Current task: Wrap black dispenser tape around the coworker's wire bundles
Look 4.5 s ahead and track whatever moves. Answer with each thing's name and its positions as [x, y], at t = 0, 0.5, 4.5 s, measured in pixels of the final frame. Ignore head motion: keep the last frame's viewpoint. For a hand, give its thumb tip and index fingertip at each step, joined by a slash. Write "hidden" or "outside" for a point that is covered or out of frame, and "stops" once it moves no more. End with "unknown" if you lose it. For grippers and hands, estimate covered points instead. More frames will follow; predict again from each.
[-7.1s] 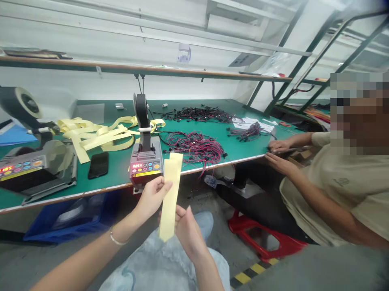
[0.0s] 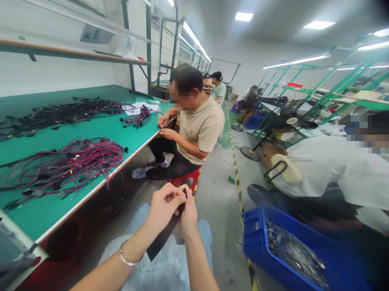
black tape strip: [165, 231] [164, 234] [131, 186]
left hand: [184, 196]/[184, 199] [185, 197]/[184, 198] [114, 181]/[123, 189]
right hand: [188, 188]/[177, 198] [190, 187]/[178, 198] [146, 195]/[136, 200]

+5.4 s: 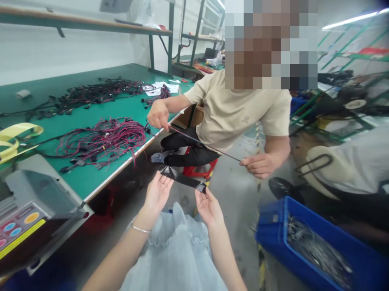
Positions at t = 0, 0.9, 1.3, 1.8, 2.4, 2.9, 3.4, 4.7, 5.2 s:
black tape strip: [184, 179] [198, 157] [199, 153] [201, 151] [201, 150] [201, 150] [202, 150] [200, 148] [197, 144]
left hand: [158, 171]/[164, 169] [175, 152]/[180, 146] [176, 150]/[181, 143] [177, 150]/[180, 141] [178, 148]/[181, 140] [178, 147]/[180, 140] [176, 145]/[178, 139] [181, 137]/[186, 136] [186, 151]/[190, 132]
right hand: [204, 189]/[204, 186] [223, 168]/[223, 167] [226, 161]/[225, 161] [229, 158]/[228, 159] [229, 158]/[228, 159] [230, 157]/[228, 156] [229, 157]/[227, 156] [225, 156]/[223, 154] [219, 162]/[222, 147]

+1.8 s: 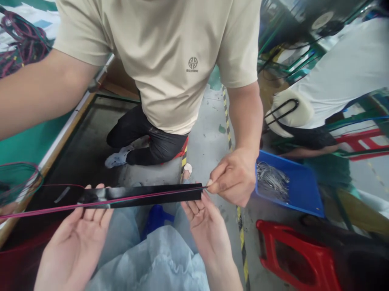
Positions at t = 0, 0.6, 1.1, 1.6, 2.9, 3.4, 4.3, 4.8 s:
black tape strip: [143, 196] [142, 196] [141, 198] [143, 201] [132, 210] [113, 220] [131, 218] [147, 211]
left hand: [87, 216]/[89, 187] [86, 214]/[88, 187] [83, 211]/[85, 188] [73, 216]/[74, 193] [61, 210]/[85, 190] [90, 247]/[58, 215] [88, 230]/[95, 224] [131, 225]/[130, 208]
right hand: [201, 194]/[200, 191] [201, 194]/[200, 191] [203, 194]/[198, 185] [202, 194]/[197, 189] [192, 202]/[188, 197] [183, 224]/[180, 198] [198, 205]/[197, 204] [163, 215]/[169, 205]

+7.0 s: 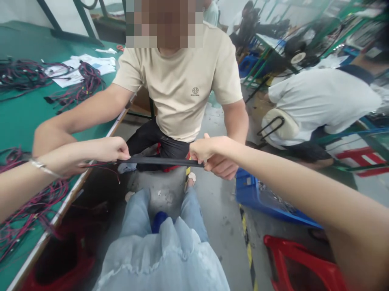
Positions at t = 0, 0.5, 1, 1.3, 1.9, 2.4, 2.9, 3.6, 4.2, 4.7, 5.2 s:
black tape strip: [160, 162] [154, 168] [171, 173] [167, 171] [170, 172] [165, 173] [165, 174] [159, 169] [155, 183] stops
left hand: [127, 157]/[122, 163] [118, 160]/[114, 139] [146, 149]/[161, 149] [135, 160]/[152, 147] [141, 161]/[168, 157] [107, 175]/[122, 174] [105, 177]/[113, 176] [123, 165]/[126, 168] [113, 180]/[120, 185] [116, 180]/[123, 185] [115, 181]/[123, 185]

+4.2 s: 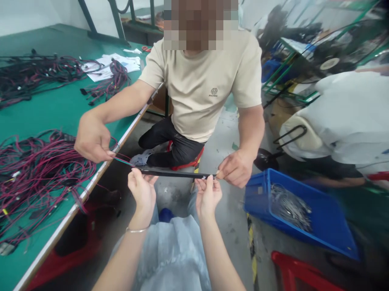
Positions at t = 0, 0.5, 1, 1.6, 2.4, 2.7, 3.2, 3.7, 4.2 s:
black tape strip: [173, 174] [172, 174] [172, 172] [168, 179] [165, 173] [171, 171] [177, 173] [173, 179] [177, 171]
left hand: [136, 165]/[141, 171] [139, 166]/[144, 171] [139, 166]/[144, 172] [134, 170]/[141, 177] [131, 165]/[134, 174] [137, 163]/[137, 170] [138, 166]/[141, 163] [136, 170]/[136, 175] [135, 165]/[137, 166]
right hand: [211, 174]/[210, 180] [207, 174]/[210, 177] [204, 178]/[198, 164] [190, 176]/[188, 184] [187, 173]/[180, 170] [209, 173]/[208, 172] [212, 177]/[213, 178] [209, 179]/[210, 182] [215, 175]/[216, 179]

